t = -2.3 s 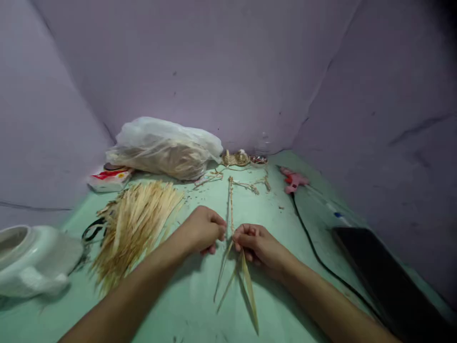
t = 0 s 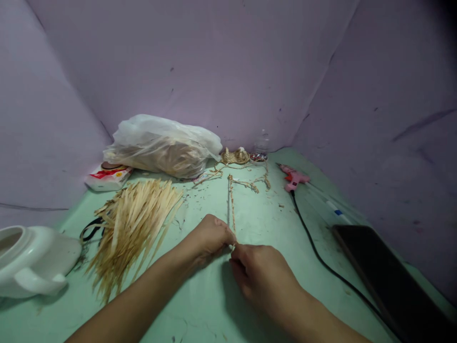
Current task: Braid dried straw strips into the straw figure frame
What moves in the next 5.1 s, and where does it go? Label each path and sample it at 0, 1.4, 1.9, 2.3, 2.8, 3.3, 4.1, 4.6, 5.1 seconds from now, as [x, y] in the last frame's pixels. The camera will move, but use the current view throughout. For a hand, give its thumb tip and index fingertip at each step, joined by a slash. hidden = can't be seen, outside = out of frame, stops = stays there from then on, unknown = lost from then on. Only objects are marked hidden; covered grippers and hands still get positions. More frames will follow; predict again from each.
dried straw strip: hidden hidden hidden [247, 289] [238, 293] [250, 294] [263, 304] [259, 290] [266, 294]
left hand: [234, 245]/[233, 243] [171, 207]/[172, 209] [175, 210]/[177, 211] [236, 247]/[236, 250] [224, 246]/[224, 249] [226, 240]/[225, 238] [244, 258]/[240, 265] [234, 245]/[238, 249] [230, 243]/[231, 242]
right hand: [237, 271]/[231, 279] [227, 241]/[235, 246] [226, 238]/[236, 246] [230, 241]/[234, 244] [232, 241]/[235, 241] [230, 236]/[235, 241] [232, 238]/[236, 239] [231, 238]/[236, 241] [232, 240]/[237, 243]

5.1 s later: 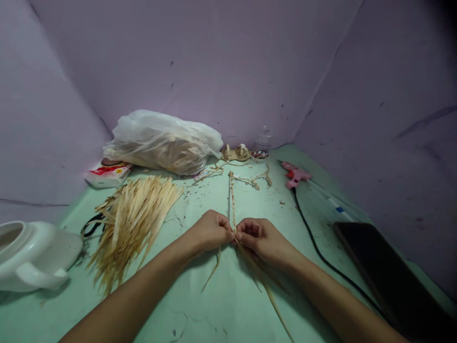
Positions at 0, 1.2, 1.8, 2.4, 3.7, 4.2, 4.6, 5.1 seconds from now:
dried straw strip: [266, 290] [265, 287] [285, 292] [291, 297] [254, 297] [255, 302] hidden hidden
left hand: [230, 239]/[231, 239] [237, 244]/[237, 243] [239, 245]/[239, 246] [239, 245]/[239, 245] [231, 242]/[235, 248] [231, 242]/[229, 249] unknown
right hand: [233, 236]/[237, 240] [250, 250]/[255, 261] [252, 267]/[265, 274] [256, 273]/[266, 281] [235, 241]/[241, 244] stops

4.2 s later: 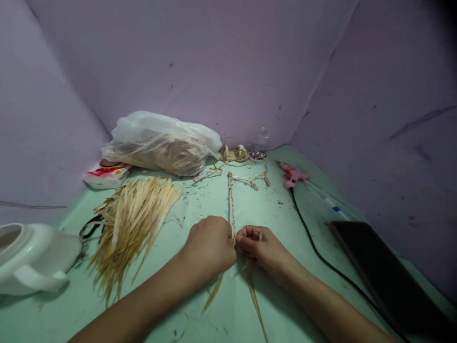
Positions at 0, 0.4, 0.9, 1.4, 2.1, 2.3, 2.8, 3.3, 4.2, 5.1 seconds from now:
right hand: [234, 240]/[238, 243] [235, 240]/[241, 244] [236, 240]/[240, 245] [245, 246]/[238, 248] [239, 258]/[236, 262] [236, 267]/[239, 273] [239, 244]/[241, 249] [239, 247]/[242, 249] [240, 243]/[241, 246] [245, 253]/[244, 255]

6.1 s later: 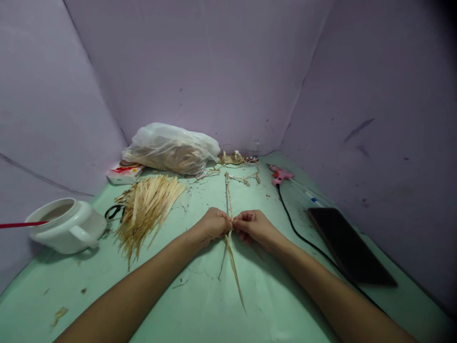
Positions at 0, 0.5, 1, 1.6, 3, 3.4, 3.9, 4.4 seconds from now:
left hand: [231, 229]/[232, 229] [231, 230]/[230, 235] [226, 219]/[228, 216] [233, 228]/[230, 230] [231, 229]/[229, 230] [228, 229]/[229, 232] [235, 241]/[235, 240] unknown

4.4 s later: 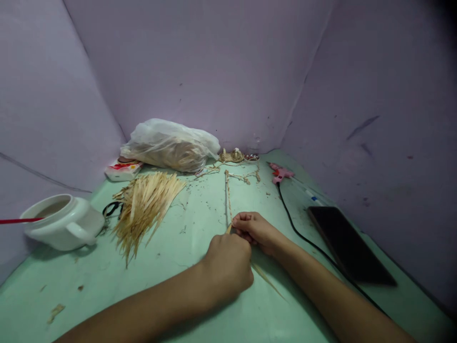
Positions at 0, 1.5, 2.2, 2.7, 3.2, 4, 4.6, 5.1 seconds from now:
right hand: [233, 225]/[235, 228] [234, 238]/[232, 243] [232, 226]/[234, 229] [233, 227]/[236, 229] [231, 227]/[234, 229] [233, 227]/[233, 231] [234, 235]/[234, 240] [238, 216]/[240, 223]

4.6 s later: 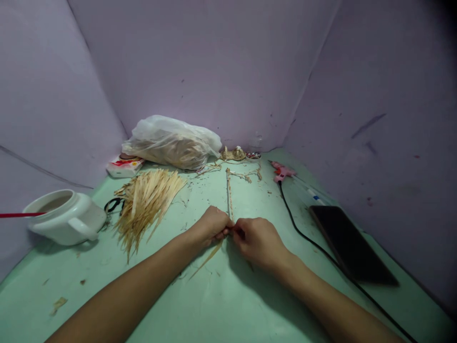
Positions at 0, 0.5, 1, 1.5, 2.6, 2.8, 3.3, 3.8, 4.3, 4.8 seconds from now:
left hand: [232, 229]/[230, 229] [232, 229]/[230, 230] [227, 231]/[228, 235] [238, 256]/[240, 252] [230, 228]/[222, 227] [230, 228]/[228, 229] [231, 230]/[231, 230] [231, 231]/[231, 230] [231, 229]/[232, 231] [195, 203]/[198, 204]
right hand: [235, 232]/[235, 238] [239, 214]/[241, 221] [233, 227]/[235, 229] [233, 227]/[236, 228] [231, 225]/[234, 228] [232, 227]/[232, 229] [236, 235]/[235, 240] [235, 225]/[240, 234] [233, 228]/[236, 231] [232, 228]/[236, 232]

